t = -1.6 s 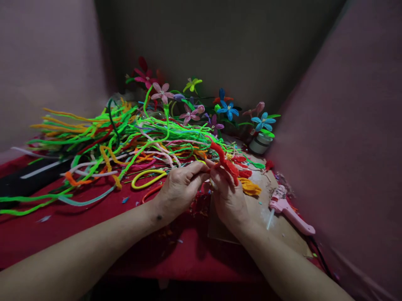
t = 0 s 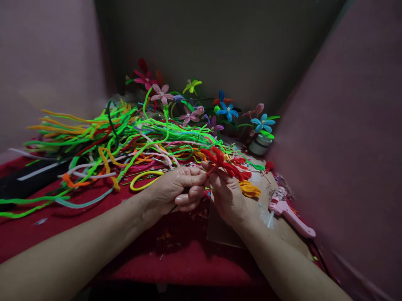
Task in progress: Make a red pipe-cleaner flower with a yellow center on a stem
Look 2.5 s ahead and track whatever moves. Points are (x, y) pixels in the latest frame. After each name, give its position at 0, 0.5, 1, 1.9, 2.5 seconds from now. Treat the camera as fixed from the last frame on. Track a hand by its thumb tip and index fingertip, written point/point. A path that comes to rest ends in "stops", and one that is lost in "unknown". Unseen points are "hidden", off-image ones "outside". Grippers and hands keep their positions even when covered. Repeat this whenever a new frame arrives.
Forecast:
left hand: (209, 177)/(205, 186) (203, 183)/(207, 181) (210, 173)/(208, 181) (212, 180)/(210, 188) (213, 178)/(214, 186)

